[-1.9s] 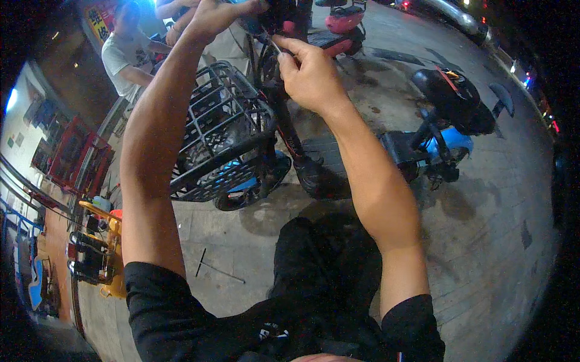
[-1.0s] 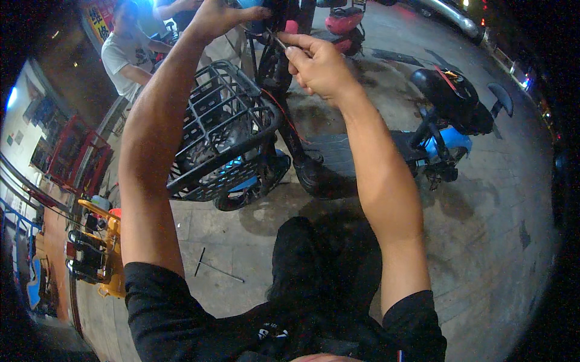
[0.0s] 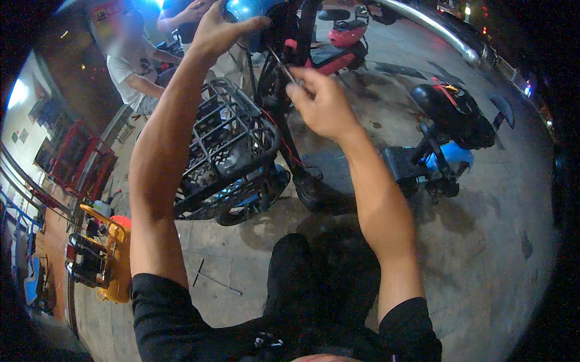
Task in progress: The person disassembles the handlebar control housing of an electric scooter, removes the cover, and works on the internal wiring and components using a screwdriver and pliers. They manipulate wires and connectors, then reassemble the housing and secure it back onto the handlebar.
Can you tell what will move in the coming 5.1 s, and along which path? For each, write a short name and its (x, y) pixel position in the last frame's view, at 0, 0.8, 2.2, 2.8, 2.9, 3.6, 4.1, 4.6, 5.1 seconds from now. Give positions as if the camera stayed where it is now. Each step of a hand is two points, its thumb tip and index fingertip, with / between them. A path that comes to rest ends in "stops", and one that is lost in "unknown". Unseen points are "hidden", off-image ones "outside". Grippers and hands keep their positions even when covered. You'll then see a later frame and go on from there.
small thin metal screwdriver: (285, 71) (405, 42) (288, 13) (305, 11) (306, 13) (274, 5) outside (464, 130) hidden
blue plastic housing cover: (248, 9) (259, 15) outside outside outside outside (172, 118) (272, 160) (371, 198)
left hand: (262, 21)/outside (267, 51)/(226, 35) (264, 40)/(250, 8) (273, 31)/(245, 12) (277, 16)/(247, 13) (240, 43)/(228, 42) (166, 154)/(184, 159) (244, 192)/(259, 217) (346, 228)/(344, 247)
right hand: (290, 86)/(285, 76) (397, 44)/(393, 53) (293, 13)/(295, 21) (294, 15)/(298, 18) (296, 16)/(301, 20) (272, 5)/(275, 6) outside (451, 134)/(451, 138) (389, 221)/(380, 199)

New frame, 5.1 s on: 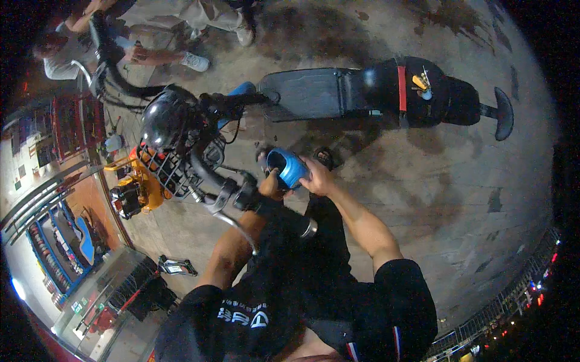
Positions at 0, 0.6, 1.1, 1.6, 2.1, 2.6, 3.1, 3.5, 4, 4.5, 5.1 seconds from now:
small thin metal screwdriver: hidden hidden hidden (349, 137) (368, 118) (177, 227) (141, 245) (121, 255) (106, 259) (95, 234) (81, 159)
blue plastic housing cover: (287, 168) (314, 93) (324, 88) stops
left hand: (279, 169)/(283, 173) (253, 230)/(252, 231) (265, 221)/(266, 222) (261, 216)/(260, 216) (225, 183)/(224, 176) (210, 204)/(211, 197) (206, 249)/(207, 254) (150, 228)/(152, 230) (141, 217)/(146, 214) (143, 222)/(147, 220) (90, 162)/(86, 162)
right hand: (301, 178)/(302, 157) (322, 99)/(328, 90) (334, 102)/(342, 97) (349, 148)/(351, 142) (375, 143)/(377, 129) (186, 251)/(188, 234) (139, 252)/(139, 244) (120, 262)/(118, 254) (106, 264)/(103, 260) (95, 237)/(92, 234) (81, 163)/(82, 160)

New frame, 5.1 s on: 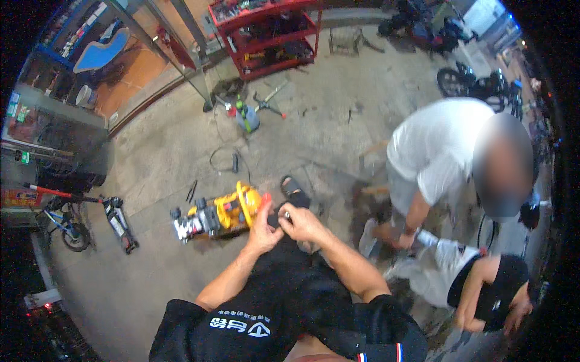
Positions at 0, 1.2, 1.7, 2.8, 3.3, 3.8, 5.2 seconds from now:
small thin metal screwdriver: (286, 215) hidden (293, 190) (284, 349) hidden hidden hidden
yellow and black screwdriver: hidden (278, 4) outside outside outside outside outside
left hand: (280, 227)/(270, 202) (255, 204)/(260, 203) (295, 182)/(295, 187) (279, 349)/(281, 353) outside outside outside
right hand: (281, 220)/(282, 212) (285, 4)/(282, 1) outside outside outside outside outside

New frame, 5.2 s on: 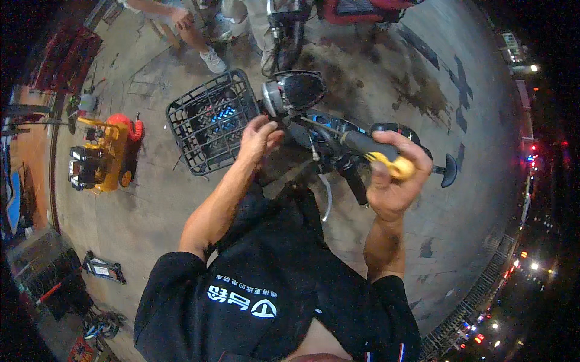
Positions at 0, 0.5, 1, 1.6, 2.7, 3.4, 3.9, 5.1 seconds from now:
yellow and black screwdriver: (367, 149) (332, 122) (328, 118) (364, 80) (322, 92) stops
left hand: (274, 123)/(268, 118) (285, 122)/(291, 126) (285, 109)/(268, 89) (284, 105)/(276, 90) (283, 106)/(274, 92) (281, 102)/(276, 92) (281, 104)/(274, 92) (287, 113)/(283, 93)
right hand: (368, 165)/(403, 145) (336, 128)/(362, 110) (333, 126)/(360, 106) (352, 93)/(353, 59) (316, 109)/(307, 69) stops

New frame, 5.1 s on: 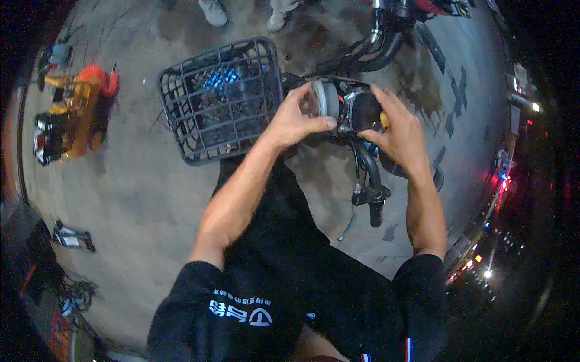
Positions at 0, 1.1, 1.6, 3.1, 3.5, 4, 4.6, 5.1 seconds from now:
yellow and black screwdriver: (384, 119) (424, 174) (401, 161) (388, 185) (399, 187) (397, 182) (400, 193) (414, 193)
left hand: (333, 124)/(327, 92) (338, 129)/(321, 97) (334, 129)/(320, 97) (330, 115)/(319, 99) (313, 102)/(309, 99) (336, 148)/(332, 124) (342, 146)/(330, 117) (337, 138)/(326, 111)
right hand: (368, 132)/(376, 87) (494, 217)/(499, 193) (459, 212)/(475, 189) (376, 216)/(402, 184) (395, 204)/(409, 180) (411, 198)/(422, 171) (396, 197)/(416, 178) (405, 195)/(426, 180)

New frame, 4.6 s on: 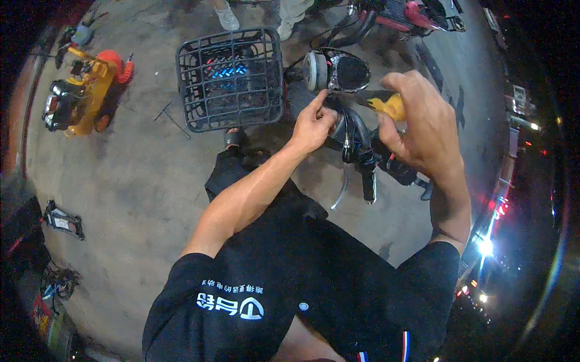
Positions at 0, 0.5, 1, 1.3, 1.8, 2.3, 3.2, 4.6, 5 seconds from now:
yellow and black screwdriver: (379, 102) (390, 98) (379, 108) (371, 115) (380, 116) (380, 112) (384, 115) (401, 53) (395, 46)
left hand: (333, 114)/(323, 93) (328, 107)/(319, 86) (323, 101)/(318, 86) (320, 96)/(321, 89) (320, 93)/(317, 82) (323, 90)/(321, 83) (327, 91)/(324, 83) (278, 67)/(279, 63) (301, 54)/(302, 52)
right hand: (376, 109)/(388, 84) (383, 101)/(396, 81) (379, 123)/(393, 106) (370, 116)/(379, 94) (373, 120)/(382, 100) (375, 114)/(389, 105) (382, 110)/(394, 101) (416, 58)/(425, 42) (412, 54)/(417, 35)

